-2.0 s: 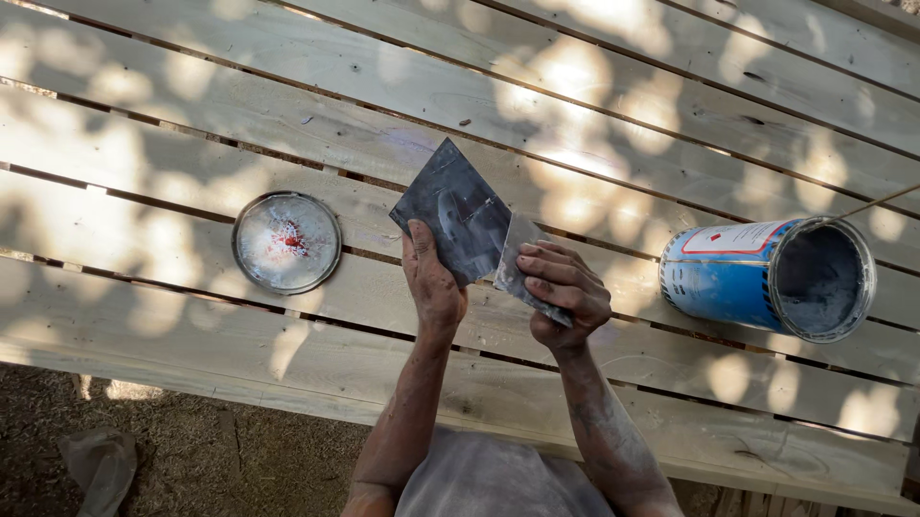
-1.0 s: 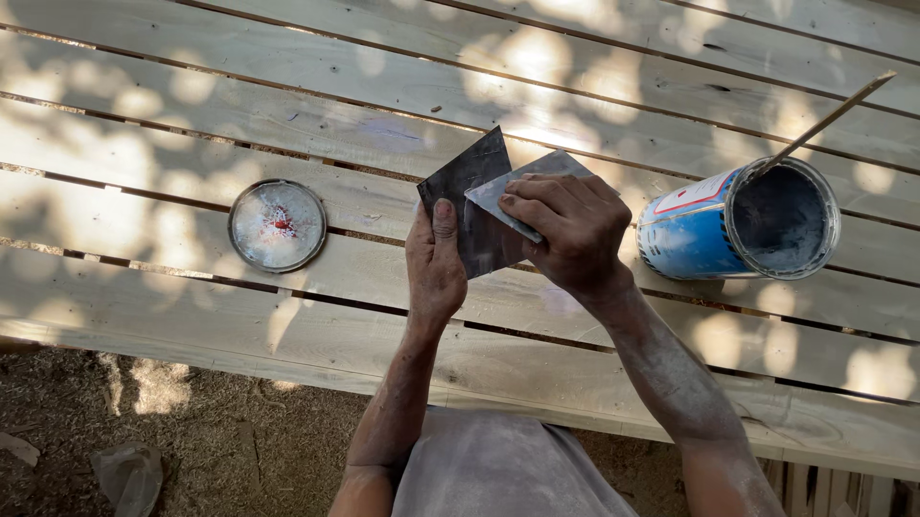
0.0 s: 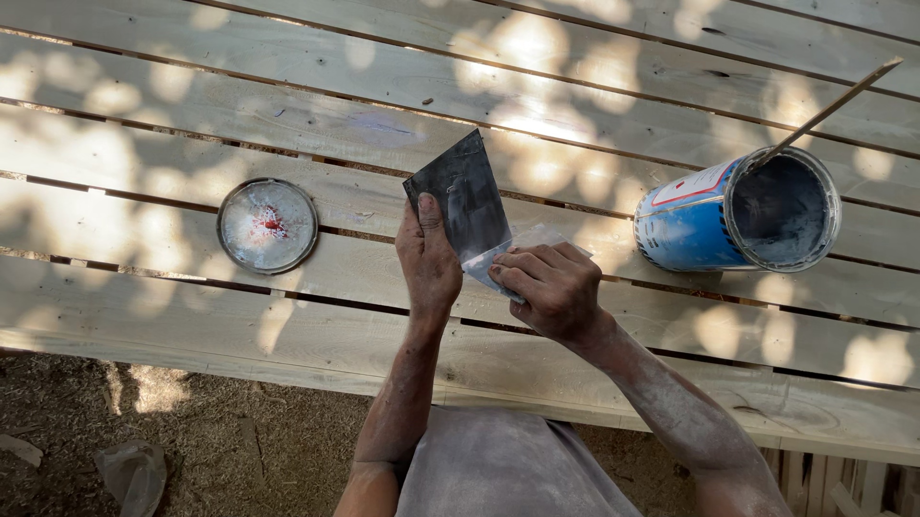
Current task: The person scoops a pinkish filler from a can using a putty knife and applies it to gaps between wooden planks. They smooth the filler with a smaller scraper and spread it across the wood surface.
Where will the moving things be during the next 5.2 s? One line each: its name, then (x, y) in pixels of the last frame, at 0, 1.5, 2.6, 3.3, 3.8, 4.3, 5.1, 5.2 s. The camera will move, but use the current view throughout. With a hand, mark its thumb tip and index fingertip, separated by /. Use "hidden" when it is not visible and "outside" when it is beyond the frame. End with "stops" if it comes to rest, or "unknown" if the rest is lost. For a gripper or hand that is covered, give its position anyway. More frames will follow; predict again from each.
large metal scraper blade: (460, 197) (432, 167) (369, 221) (388, 219) (404, 230) (494, 285) (473, 333) (444, 318)
small metal scraper blade: (520, 263) (532, 217) (555, 136) (558, 164) (567, 192) (592, 311) (586, 374) (572, 367)
left hand: (427, 202)/(453, 196) (384, 179)/(413, 156) (328, 218)/(347, 213) (349, 215)/(369, 210) (366, 229)/(387, 218) (469, 290)/(488, 289) (461, 359)/(464, 353) (442, 347)/(445, 339)
right hand: (504, 278)/(497, 278) (553, 226)/(536, 214) (573, 143)/(562, 126) (547, 178)/(541, 154) (577, 207)/(579, 181) (602, 326)/(595, 305) (601, 378)/(580, 365) (584, 379)/(564, 367)

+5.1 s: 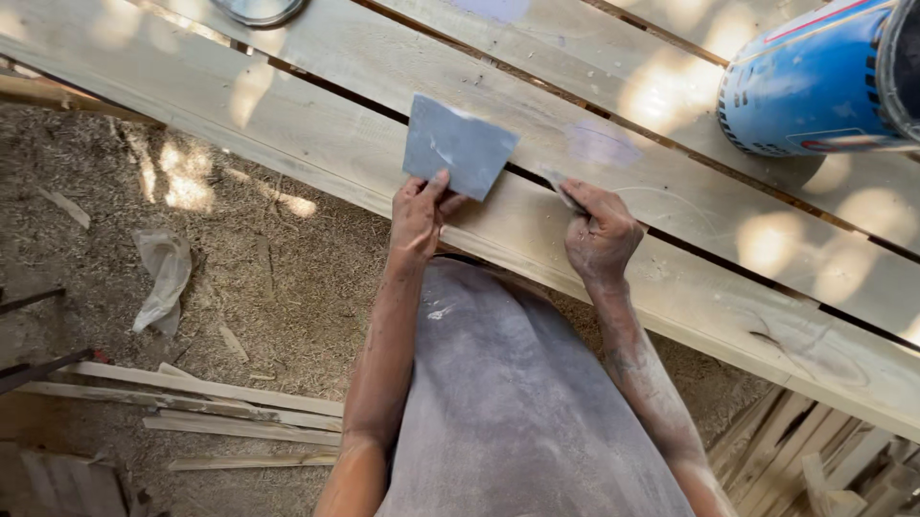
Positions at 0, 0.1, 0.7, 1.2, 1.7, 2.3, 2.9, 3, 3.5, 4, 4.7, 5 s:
large metal scraper blade: (457, 146) (428, 123) (404, 96) (409, 104) (403, 86) (411, 84) (407, 91) (410, 75) (404, 78) (408, 97) stops
small metal scraper blade: (566, 192) (550, 178) (429, 122) (429, 123) (415, 84) (404, 101) (388, 76) (402, 98) (422, 112) (427, 94) (439, 51) (526, 113)
left hand: (438, 172)/(445, 172) (419, 154)/(427, 151) (396, 125)/(409, 149) (398, 136)/(390, 170) (393, 130)/(390, 160) (390, 131)/(392, 156) (386, 133)/(389, 153) (385, 132)/(389, 151) (389, 124)/(386, 155) (394, 132)/(372, 135) (400, 125)/(362, 119) (410, 125)/(362, 109)
right hand: (584, 202)/(561, 178) (563, 197)/(541, 174) (426, 140)/(410, 117) (413, 127)/(409, 113) (396, 94)/(402, 94) (387, 98)/(382, 99) (376, 79)/(375, 80) (378, 90)/(379, 90) (405, 112)/(400, 103) (411, 95)/(408, 92) (429, 42)/(421, 32) (514, 120)/(522, 94)

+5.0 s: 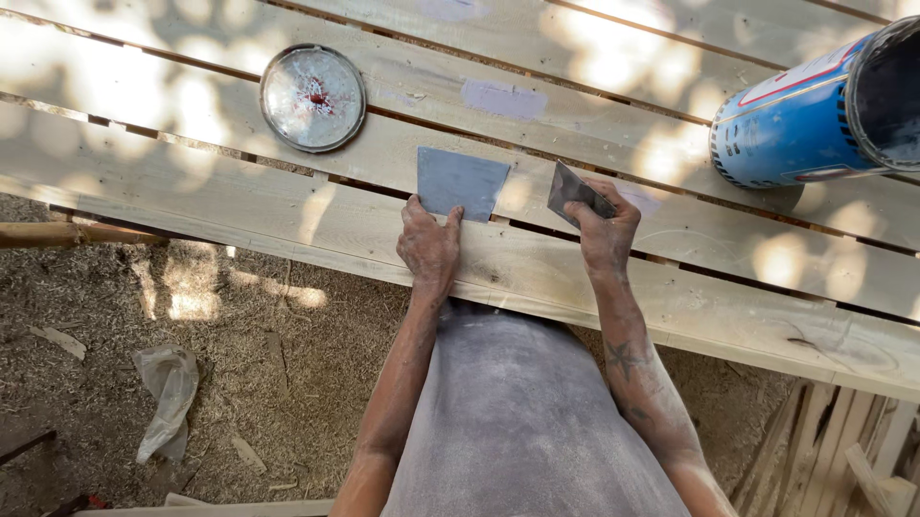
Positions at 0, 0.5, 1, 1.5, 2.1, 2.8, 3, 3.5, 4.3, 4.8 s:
large metal scraper blade: (460, 184) (448, 184) (452, 191) (455, 191) (463, 188) (424, 196) (346, 209) (567, 188) (523, 197) (486, 171)
small metal scraper blade: (578, 195) (562, 197) (495, 200) (483, 190) (446, 162) (501, 182) (468, 191) (472, 185) (467, 204) (459, 189)
left hand: (463, 209)/(414, 198) (476, 211)/(471, 202) (478, 243)/(467, 223) (477, 261)/(474, 222) (474, 245)/(467, 222) (416, 209)/(396, 217) (357, 227)/(341, 233) (527, 234)/(499, 204) (503, 247)/(486, 224) (507, 243)/(489, 219)
right hand: (569, 202)/(575, 180) (557, 205)/(556, 184) (477, 211)/(472, 202) (456, 193)/(455, 190) (437, 173)/(432, 171) (492, 197)/(495, 173) (457, 227)/(467, 185) (545, 206)/(526, 188) (498, 208)/(489, 196) (471, 191)/(464, 183)

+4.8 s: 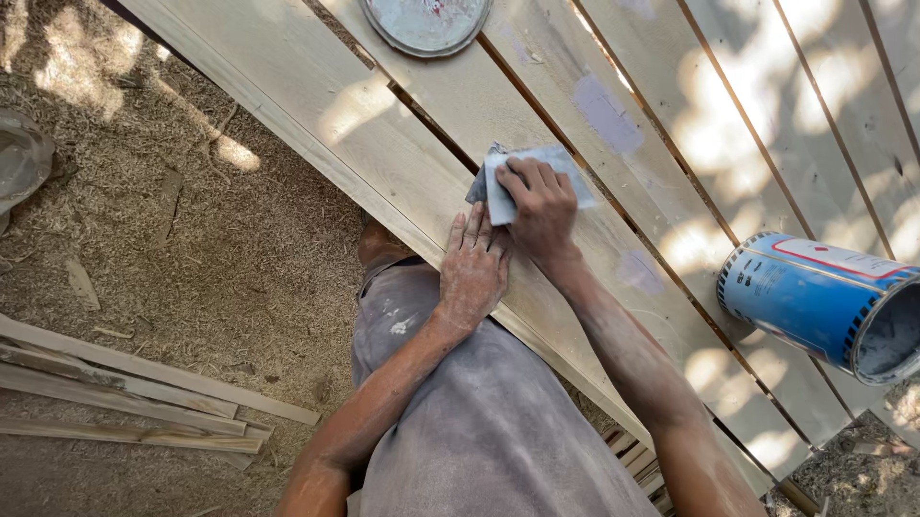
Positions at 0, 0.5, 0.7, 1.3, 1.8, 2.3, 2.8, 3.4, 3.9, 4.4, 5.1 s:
large metal scraper blade: (535, 184) (542, 206) (537, 161) (624, 251) (626, 233) (557, 221) (536, 175) (546, 207) (533, 187) (544, 192) (565, 229)
small metal scraper blade: (492, 182) (501, 180) (497, 185) (517, 182) (507, 187) (500, 177) (492, 169) (507, 164) (505, 160) (504, 169) (520, 173)
left hand: (506, 258)/(500, 225) (513, 261)/(503, 229) (513, 241)/(503, 212) (516, 209)/(473, 166) (523, 227)/(512, 205) (501, 243)/(498, 214) (501, 250)/(501, 213) (498, 258)/(499, 219) (503, 256)/(501, 222) (497, 247)/(502, 223) (502, 247)/(505, 229)
right hand: (509, 196)/(505, 183) (503, 189)/(497, 176) (517, 162)/(510, 148) (615, 251)/(624, 234) (615, 235)/(619, 220) (529, 215)/(522, 200) (511, 179)/(508, 170) (506, 187)/(504, 175) (504, 185)/(500, 171) (523, 194)/(521, 181) (539, 225)/(537, 215)

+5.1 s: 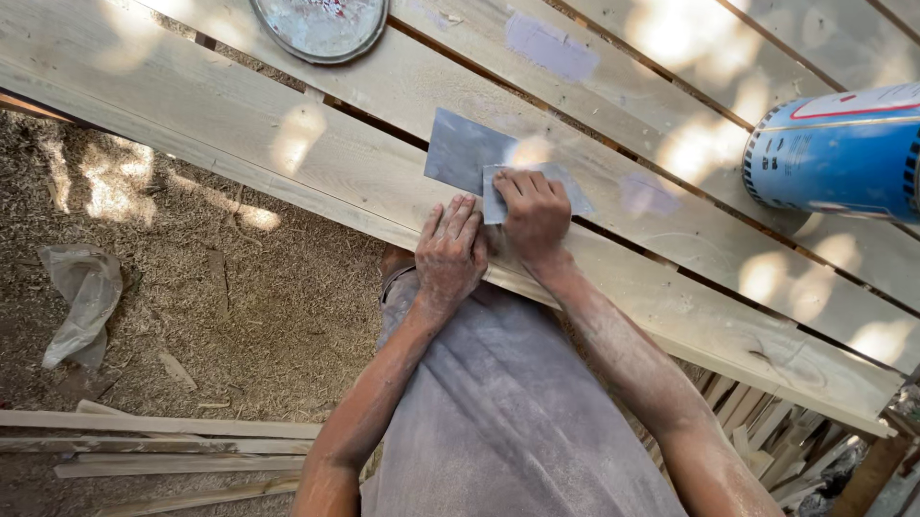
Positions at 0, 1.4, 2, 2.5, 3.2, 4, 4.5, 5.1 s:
large metal scraper blade: (533, 194) (572, 157) (262, 198) (324, 285) (251, 307) (280, 318) (231, 335) (357, 233)
small metal scraper blade: (469, 152) (472, 155) (282, 305) (242, 322) (244, 346) (236, 374) (254, 393) (247, 402)
left hand: (478, 231)/(475, 212) (463, 168)/(441, 161) (269, 305)/(266, 289) (213, 324)/(219, 315) (213, 342)/(220, 326) (243, 383)/(232, 375) (243, 412)/(241, 398) (234, 413)/(234, 402)
right hand: (505, 198)/(501, 189) (567, 137)/(582, 114) (195, 170)/(242, 142) (271, 277)/(288, 223) (313, 337)/(256, 356) (295, 315)/(271, 322) (254, 330)/(202, 331) (341, 229)/(338, 213)

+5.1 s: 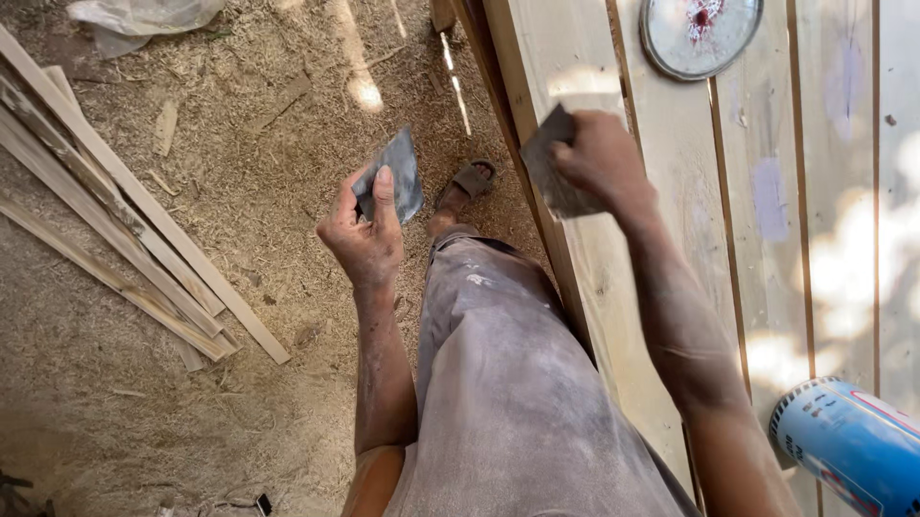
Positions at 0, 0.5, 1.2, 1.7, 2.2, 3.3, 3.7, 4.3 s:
large metal scraper blade: (561, 164) (673, 232) (656, 296) (649, 296) (691, 319) (715, 353) (724, 349) (819, 320)
small metal scraper blade: (391, 178) (483, 185) (625, 318) (702, 390) (718, 405) (704, 390) (758, 412) (738, 430)
left hand: (382, 174)/(376, 167) (478, 163)/(459, 137) (659, 272)/(650, 279) (654, 269)/(653, 274) (704, 307)/(688, 309) (742, 407)/(784, 372) (736, 344)/(714, 332) (820, 316)/(816, 301)
right hand: (559, 150)/(564, 139) (666, 235)/(669, 219) (658, 338)/(710, 321) (717, 401)/(694, 358) (730, 416)/(710, 373) (721, 403)/(714, 376) (751, 421)/(753, 404) (733, 435)/(756, 431)

